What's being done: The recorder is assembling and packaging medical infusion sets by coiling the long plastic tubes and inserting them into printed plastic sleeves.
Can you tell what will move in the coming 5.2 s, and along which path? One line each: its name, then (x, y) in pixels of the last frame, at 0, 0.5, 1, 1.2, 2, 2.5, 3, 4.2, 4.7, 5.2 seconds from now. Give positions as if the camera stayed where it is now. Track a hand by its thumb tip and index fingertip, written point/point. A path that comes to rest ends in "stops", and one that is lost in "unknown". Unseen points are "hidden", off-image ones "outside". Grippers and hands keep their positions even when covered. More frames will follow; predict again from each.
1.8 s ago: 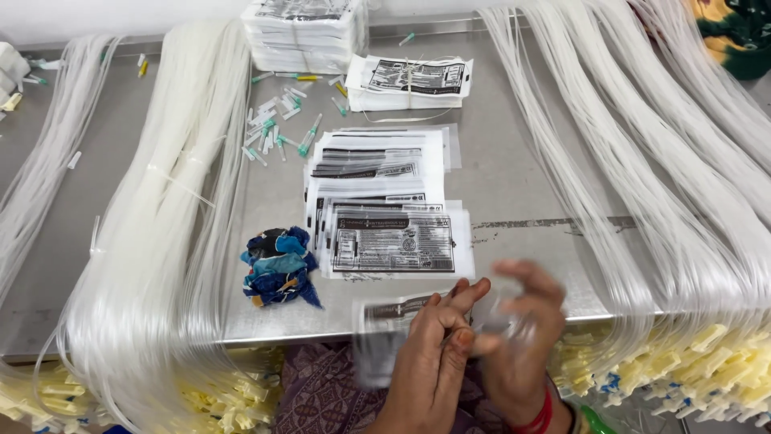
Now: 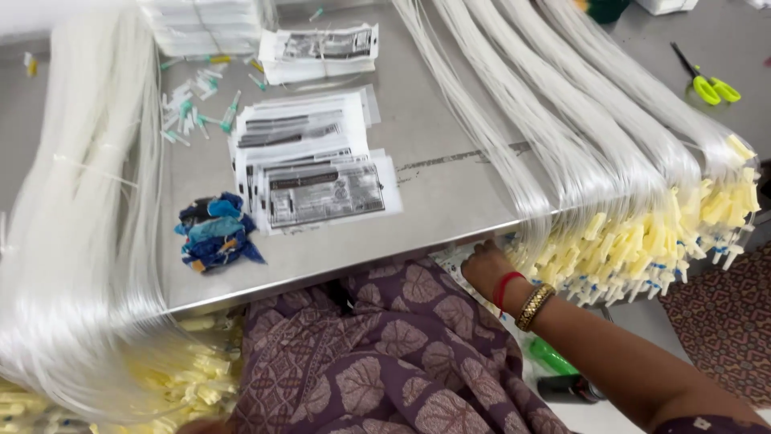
clear infusion tube set: hidden (411, 281) (307, 239) (297, 231) (280, 289) (258, 305) (311, 273) (399, 232) (445, 181) (450, 164)
blue patterned cloth: (217, 231) (217, 231) (217, 231) (217, 231) (217, 231) (217, 231) (217, 231) (217, 231) (210, 237) (200, 239)
right hand: (477, 271)/(477, 268) (411, 287)/(400, 272) (422, 186)/(426, 191) (389, 290)/(403, 289) (389, 169)/(378, 179) (404, 160)/(401, 168) (320, 236)/(321, 236) (390, 204)/(375, 225) (445, 158)/(433, 170) (451, 145)/(436, 150)

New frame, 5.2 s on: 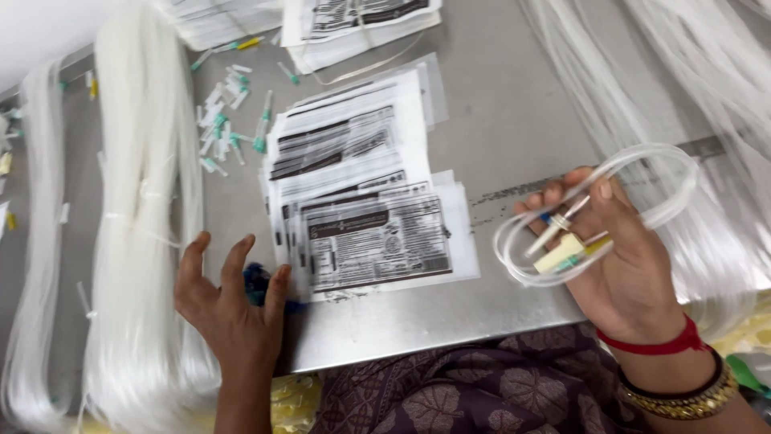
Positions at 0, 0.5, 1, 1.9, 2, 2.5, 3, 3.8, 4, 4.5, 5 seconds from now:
clear infusion tube set: (593, 219) (605, 212) (600, 215) (555, 247) (552, 242) (515, 301) (380, 359) hidden hidden hidden hidden
printed plastic sleeve: (383, 241) (379, 236) (383, 241) (392, 260) (391, 261) (394, 301) (378, 347) hidden hidden hidden hidden
clear infusion tube set: hidden hidden hidden hidden hidden hidden hidden hidden (552, 364) (421, 317) (412, 413)
left hand: (286, 262)/(256, 249) (480, 248)/(444, 246) (458, 242)/(451, 243) (471, 257)/(468, 256) (476, 265)/(474, 263) (483, 305)/(481, 302) (456, 399)/(457, 383) outside/(342, 413) outside/(426, 407) (315, 418)/(336, 426) outside
right hand: (597, 185)/(567, 190) (629, 179)/(583, 175) (630, 177)/(576, 177) (571, 225)/(536, 205) (582, 225)/(532, 200) (592, 297)/(602, 183) (478, 407)/(478, 371) (621, 339)/(617, 329) (567, 394)/(554, 360) (501, 280)/(486, 258) (475, 323)/(466, 315)

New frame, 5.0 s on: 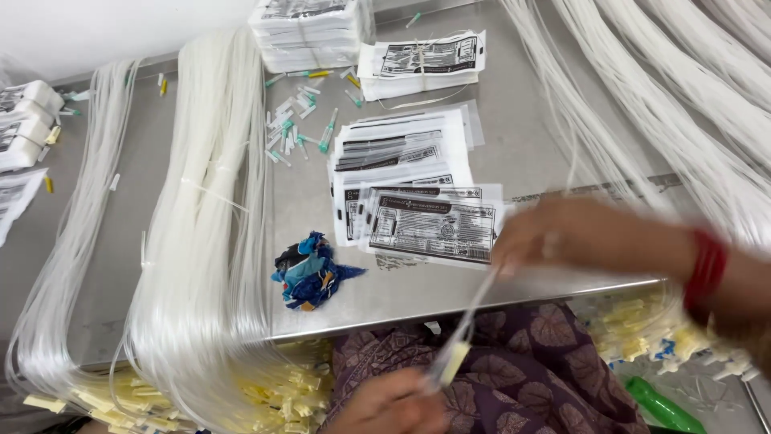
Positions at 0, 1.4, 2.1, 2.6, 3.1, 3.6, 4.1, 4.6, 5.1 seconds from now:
clear infusion tube set: (455, 356) (420, 328) (464, 334) (527, 324) (630, 209) (635, 206) (601, 213) (590, 213) (596, 218)
printed plastic sleeve: (434, 229) (434, 229) (434, 229) (434, 229) (420, 231) (425, 237) (422, 240) (430, 254) (429, 262)
left hand: (422, 387)/(432, 399) (404, 352)/(419, 383) (471, 376)/(471, 319) (518, 364)/(534, 347) (526, 264)/(493, 243) (495, 240)/(494, 238) (494, 241)/(491, 236) (516, 253)/(515, 248) (519, 264)/(515, 257)
right hand: (515, 275)/(504, 275) (453, 342)/(454, 332) (478, 281)/(433, 266) (518, 308)/(492, 318) (639, 182)/(616, 182) (649, 185)/(618, 180) (576, 202)/(595, 193) (585, 188)/(583, 190) (586, 193)/(587, 192)

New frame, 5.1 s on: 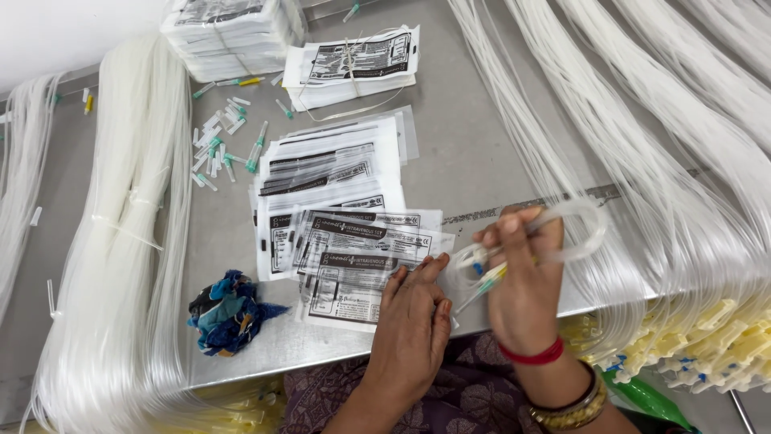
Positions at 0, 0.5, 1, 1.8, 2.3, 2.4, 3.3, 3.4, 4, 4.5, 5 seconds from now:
clear infusion tube set: (520, 251) (508, 284) (498, 284) (461, 335) (335, 371) (331, 380) hidden hidden hidden hidden hidden
printed plastic sleeve: (364, 292) (363, 303) (358, 310) (349, 351) (339, 367) (337, 376) hidden hidden hidden hidden hidden
clear infusion tube set: hidden hidden hidden hidden hidden hidden (545, 349) (499, 380) (341, 304) (355, 402) (337, 399)
left hand: (446, 300)/(442, 292) (438, 301)/(437, 304) (434, 309)/(435, 308) (435, 340)/(435, 345) (418, 384)/(418, 376) (434, 405)/(430, 393) outside/(373, 410) outside/(392, 390) (177, 407)/(212, 408) (261, 432)/outside outside
right hand: (508, 223)/(512, 221) (491, 257)/(496, 252) (484, 264)/(489, 258) (515, 296)/(503, 235) (424, 406)/(426, 364) (423, 406)/(418, 373) (556, 367)/(548, 347) (526, 392)/(520, 369) (481, 262)/(476, 259) (445, 264)/(442, 264) (419, 267)/(421, 272)

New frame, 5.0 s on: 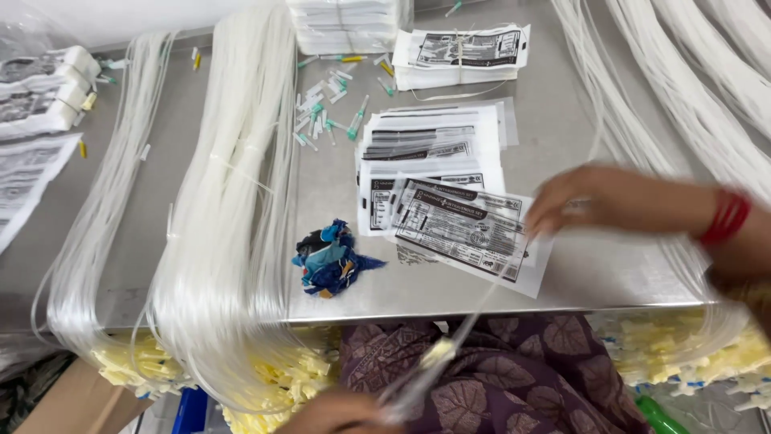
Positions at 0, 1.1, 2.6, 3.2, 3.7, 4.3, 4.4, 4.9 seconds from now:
clear infusion tube set: (436, 357) (482, 355) (672, 233) (667, 234) (656, 229) (645, 248) (645, 250) (653, 256)
printed plastic sleeve: (466, 233) (466, 233) (457, 217) (454, 222) (464, 219) (473, 241) (477, 244) (488, 249)
left hand: (387, 422)/(392, 431) (448, 372)/(456, 396) (550, 281)/(518, 254) (529, 255)/(519, 247) (531, 258)/(530, 249) (555, 263)/(551, 260) (560, 266)/(556, 262) (570, 273)/(568, 270)
right hand: (535, 243)/(531, 250) (508, 345)/(522, 324) (702, 200)/(677, 193) (699, 202)/(666, 192) (690, 199)/(662, 193) (667, 226)/(649, 218) (672, 228)/(643, 218) (686, 223)/(644, 221)

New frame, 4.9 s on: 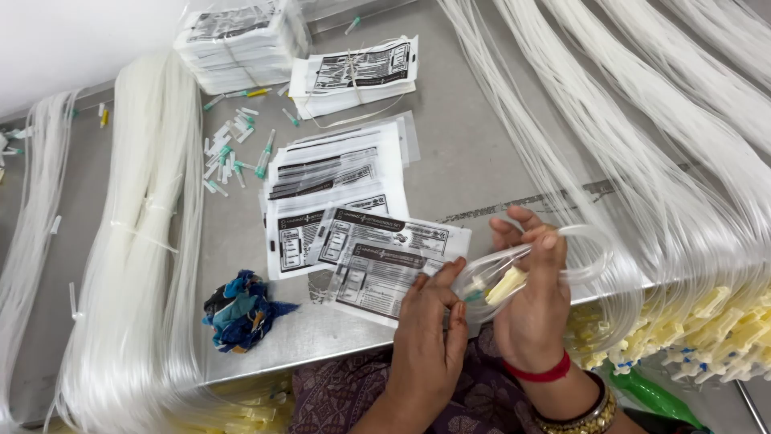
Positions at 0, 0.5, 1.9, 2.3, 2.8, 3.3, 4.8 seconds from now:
clear infusion tube set: (525, 275) (495, 306) (355, 336) (348, 332) (395, 337) (374, 381) (374, 356)
printed plastic sleeve: (385, 285) (374, 297) (327, 348) (323, 346) (367, 351) (359, 389) (356, 364)
left hand: (455, 302)/(455, 299) (455, 307)/(452, 305) (415, 361)/(415, 360) (409, 370)/(406, 367) (390, 370)/(385, 333) (372, 354)/(368, 350) (325, 354)/(351, 345)
right hand: (547, 240)/(515, 240) (507, 279)/(471, 260) (445, 372)/(441, 360) (425, 387)/(420, 361) (446, 351)/(441, 333) (424, 329)/(404, 309) (431, 301)/(405, 285)

